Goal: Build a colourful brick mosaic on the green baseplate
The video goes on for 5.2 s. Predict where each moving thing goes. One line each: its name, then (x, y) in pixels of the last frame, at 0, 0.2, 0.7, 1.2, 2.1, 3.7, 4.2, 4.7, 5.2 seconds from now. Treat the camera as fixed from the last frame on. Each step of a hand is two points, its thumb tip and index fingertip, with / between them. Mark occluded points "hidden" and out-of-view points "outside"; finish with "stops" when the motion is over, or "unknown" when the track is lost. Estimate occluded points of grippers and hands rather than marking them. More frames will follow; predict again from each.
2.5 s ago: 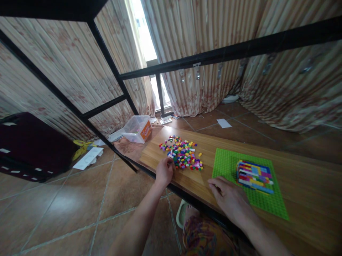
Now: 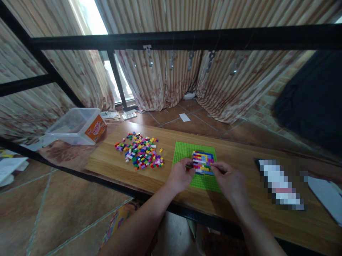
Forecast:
yellow brick: (160, 151) (160, 151) (160, 151) (172, 155) (206, 165) hidden hidden hidden hidden
left hand: (194, 170)/(196, 164) (194, 170)/(197, 165) (195, 171)/(198, 168) (161, 152)/(163, 150) (209, 164)/(204, 166) (196, 166)/(197, 163) (158, 158)/(162, 153) (160, 161)/(165, 162) (154, 147)/(156, 147)
right hand: (212, 166)/(210, 167) (211, 165)/(211, 166) (211, 165)/(214, 165) (218, 163)/(218, 163) (207, 170)/(202, 166) (211, 167)/(214, 168) (223, 163)/(222, 165) (219, 164)/(219, 164) (218, 164)/(218, 164)

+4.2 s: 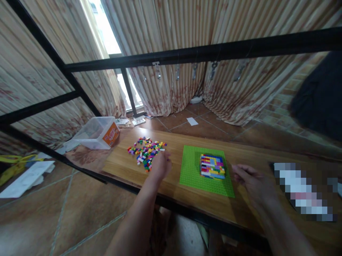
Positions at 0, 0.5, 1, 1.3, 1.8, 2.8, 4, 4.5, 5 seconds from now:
long white brick: (162, 149) (162, 149) (164, 150) (165, 150) (188, 159) (219, 176) (218, 175) (217, 175) (215, 175)
left hand: (167, 161)/(171, 156) (169, 164)/(174, 165) (163, 151)/(165, 151) (163, 152)/(165, 151) (189, 152)/(187, 152) (203, 168)/(199, 160) (213, 170)/(204, 159) (176, 144)/(176, 144) (150, 143)/(149, 142)
right hand: (232, 166)/(232, 168) (229, 167)/(229, 168) (227, 167)/(227, 167) (229, 166)/(229, 168) (226, 165)/(226, 167) (226, 178)/(223, 178) (224, 177)/(222, 175) (208, 166)/(206, 166) (174, 168)/(173, 167)

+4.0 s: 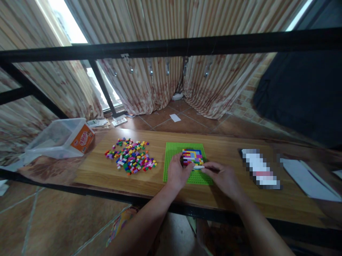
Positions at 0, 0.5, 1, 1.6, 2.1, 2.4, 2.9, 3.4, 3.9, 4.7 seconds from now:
small yellow brick: hidden hidden (156, 165) (161, 159) (177, 156) (188, 158) (202, 162) (200, 164) hidden hidden
left hand: (194, 164)/(186, 154) (157, 143)/(157, 143) (128, 145)/(128, 143) (155, 151)/(155, 155) (178, 157)/(176, 159) (190, 159)/(188, 161) (182, 159)/(184, 160) (182, 160)/(185, 160) stops
right hand: (203, 168)/(202, 167) (189, 161)/(187, 161) (158, 168)/(157, 166) (158, 162)/(161, 160) (177, 157)/(177, 156) (188, 158)/(187, 159) (203, 163)/(203, 163) (200, 165)/(200, 165) (199, 165)/(199, 165) (201, 163)/(203, 163)

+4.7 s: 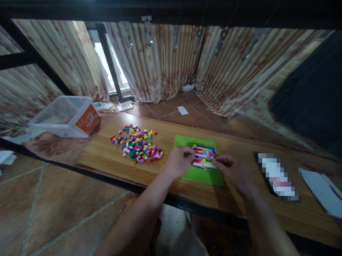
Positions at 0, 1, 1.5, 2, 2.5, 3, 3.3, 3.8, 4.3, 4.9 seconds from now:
left hand: (193, 157)/(198, 159) (208, 160)/(205, 155) (201, 156)/(202, 155) (199, 157)/(200, 157) (199, 157)/(201, 157) (198, 156)/(201, 157) (198, 156)/(201, 157) (198, 158)/(201, 158) (158, 151)/(161, 147) (159, 150)/(160, 151)
right hand: (212, 161)/(214, 161) (209, 160)/(201, 156) (221, 159)/(216, 158) (215, 163)/(211, 162) (212, 164)/(211, 161) (214, 163)/(213, 161) (212, 163)/(213, 162) (209, 162)/(212, 162) (218, 159)/(217, 160) (217, 158)/(215, 159)

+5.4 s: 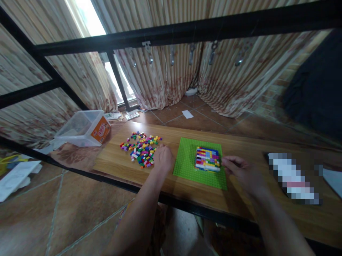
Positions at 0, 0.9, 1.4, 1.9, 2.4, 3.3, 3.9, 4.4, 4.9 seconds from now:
left hand: (168, 152)/(169, 153) (210, 157)/(208, 158) (198, 160)/(199, 158) (200, 162)/(201, 158) (200, 162)/(200, 160) (201, 166)/(202, 169) (168, 159)/(169, 157) (169, 156)/(169, 158) (207, 165)/(208, 166)
right hand: (222, 160)/(221, 160) (224, 161)/(222, 160) (220, 165)/(217, 165) (218, 166)/(218, 165) (219, 165)/(219, 166) (220, 163)/(219, 165) (223, 160)/(221, 160) (227, 156)/(225, 157) (207, 164)/(204, 159)

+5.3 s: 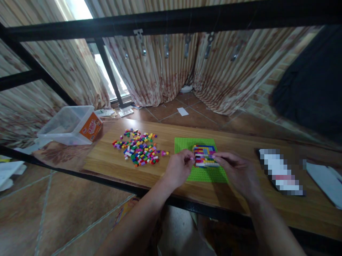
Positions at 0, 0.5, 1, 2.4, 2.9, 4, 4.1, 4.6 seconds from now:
left hand: (193, 161)/(196, 162) (191, 161)/(197, 162) (191, 163)/(195, 164) (201, 164)/(203, 162) (199, 163)/(201, 150) (200, 165)/(201, 150) (200, 165)/(201, 151) (174, 157)/(177, 150)
right hand: (214, 158)/(211, 157) (206, 164)/(203, 165) (206, 164)/(204, 165) (208, 158)/(214, 150) (204, 159)/(215, 149) (204, 160)/(213, 152) stops

